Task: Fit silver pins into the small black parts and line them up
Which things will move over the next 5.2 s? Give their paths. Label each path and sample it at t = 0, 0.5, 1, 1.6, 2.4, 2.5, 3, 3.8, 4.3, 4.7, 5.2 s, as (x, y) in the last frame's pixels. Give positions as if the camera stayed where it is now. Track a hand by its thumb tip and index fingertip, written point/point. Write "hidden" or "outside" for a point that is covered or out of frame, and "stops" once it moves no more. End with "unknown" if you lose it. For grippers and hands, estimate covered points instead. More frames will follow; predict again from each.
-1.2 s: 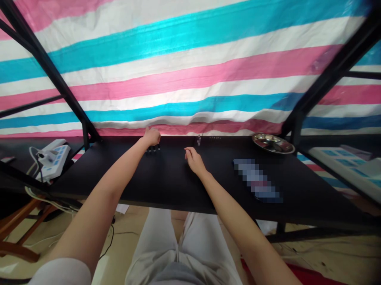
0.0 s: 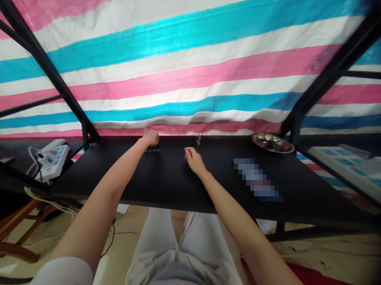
small black part: hidden hidden hidden hidden (173, 151) (171, 151) (172, 150) (174, 150) (175, 150) (182, 149) (183, 154)
silver pin: hidden hidden hidden hidden hidden hidden (194, 142) (185, 148) (184, 151) (187, 149) (186, 154)
left hand: (155, 143)/(157, 144) (157, 143)/(158, 142) (187, 148)/(193, 138) (191, 144)/(192, 143) (174, 153)/(172, 153) (171, 153)/(170, 152) (171, 153)/(170, 152) (173, 153)/(171, 153) (173, 153)/(172, 149) (179, 159)/(179, 149) (180, 156)/(180, 156)
right hand: (186, 151)/(183, 151) (187, 150)/(183, 150) (196, 150)/(194, 148) (198, 151)/(196, 148) (190, 150)/(196, 146) (190, 149)/(196, 145) (191, 151)/(192, 146) (190, 149)/(190, 148) (190, 150)/(190, 150) (190, 151)/(191, 149) (187, 152)/(187, 151)

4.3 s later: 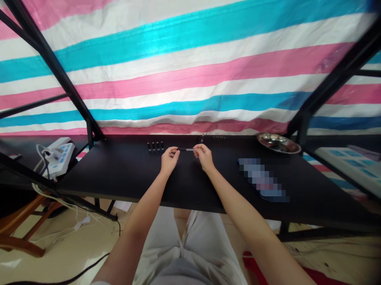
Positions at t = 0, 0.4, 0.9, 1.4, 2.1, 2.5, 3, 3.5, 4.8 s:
small black part: (180, 149) (187, 148) (188, 153) (183, 141) (168, 144) stops
silver pin: (190, 150) (193, 148) (191, 153) (185, 145) (168, 148) stops
left hand: (179, 152)/(177, 148) (185, 158)/(185, 148) (185, 155)/(185, 154) (182, 139)/(183, 140) (166, 140)/(168, 142) (165, 141)/(167, 143) (165, 142)/(166, 143) (168, 140)/(167, 140) (198, 142)/(198, 140)
right hand: (196, 149)/(196, 149) (196, 150)/(197, 148) (192, 151)/(192, 150) (194, 148)/(190, 146) (195, 148)/(192, 148) (195, 149)/(191, 148) (195, 149)/(192, 148) (196, 149)/(192, 147) (204, 148)/(202, 146)

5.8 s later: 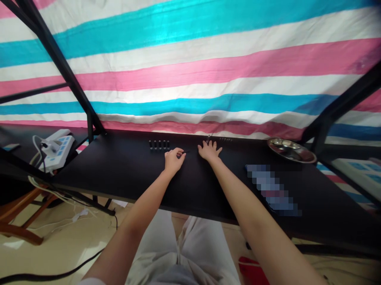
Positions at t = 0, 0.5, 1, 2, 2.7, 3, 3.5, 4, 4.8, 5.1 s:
small black part: (182, 154) (181, 153) (183, 154) (188, 152) (189, 152) (191, 152) stops
silver pin: hidden (204, 143) (202, 148) (200, 151) (200, 151) (198, 152) hidden hidden hidden hidden
right hand: (199, 145)/(204, 141) (201, 147)/(202, 142) (210, 145)/(210, 148) (207, 145)/(207, 150) (205, 146)/(206, 150) (200, 148)/(201, 152) (198, 149)/(200, 153) stops

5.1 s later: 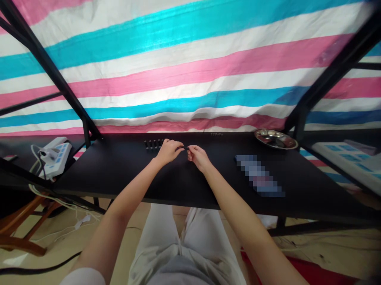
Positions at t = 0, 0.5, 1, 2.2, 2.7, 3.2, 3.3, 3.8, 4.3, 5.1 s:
small black part: (185, 148) (176, 139) (169, 143) hidden (167, 143) stops
silver pin: hidden (178, 143) (169, 146) hidden (167, 147) stops
left hand: (183, 150)/(183, 148) (174, 135)/(175, 137) (170, 138)/(171, 141) (181, 147)/(183, 147) (178, 162)/(181, 157) (176, 164)/(180, 161) stops
right hand: (188, 145)/(189, 148) (189, 147)/(191, 148) (189, 147)/(191, 149) (190, 149)/(190, 150) (187, 156)/(186, 151) (187, 161)/(185, 155) stops

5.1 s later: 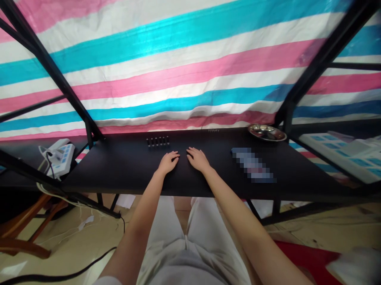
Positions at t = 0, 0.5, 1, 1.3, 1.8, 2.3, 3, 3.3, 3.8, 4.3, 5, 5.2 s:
small black part: (168, 140) (168, 140) (168, 140) (167, 141) (178, 151) (178, 149) (182, 152) stops
silver pin: (168, 143) (168, 143) hidden hidden hidden (184, 148) (188, 152) stops
left hand: (178, 158)/(181, 156) (165, 152)/(168, 150) (166, 152)/(168, 151) (165, 152)/(168, 151) (177, 152)/(174, 146) (175, 152)/(175, 149) (179, 154)/(178, 153) (178, 154)/(178, 152) (177, 152)/(178, 159) (181, 155)/(178, 154) (178, 153)/(177, 158) (178, 152)/(177, 158)
right hand: (188, 155)/(186, 151) (174, 148)/(174, 146) (167, 145)/(168, 143) (167, 145)/(168, 144) (181, 153)/(180, 152) (190, 146)/(187, 149) (189, 146)/(190, 155) stops

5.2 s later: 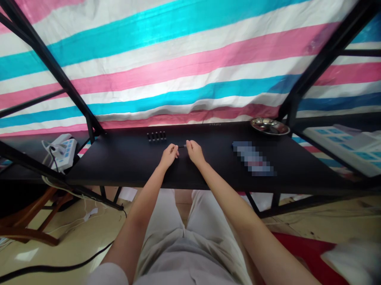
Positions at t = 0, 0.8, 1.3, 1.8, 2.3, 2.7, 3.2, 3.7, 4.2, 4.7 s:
small black part: (180, 146) (179, 146) (177, 145) (175, 145) (178, 147) (178, 148) (197, 130) stops
silver pin: (185, 146) (183, 145) (182, 144) (185, 141) hidden hidden hidden hidden (196, 126) (198, 127)
right hand: (187, 141)/(190, 149) (185, 143)/(186, 145) (184, 144)/(181, 144) (188, 144)/(186, 143) (180, 149)/(179, 149) (180, 152)/(179, 152) (193, 131)/(196, 133) (194, 131)/(196, 132) stops

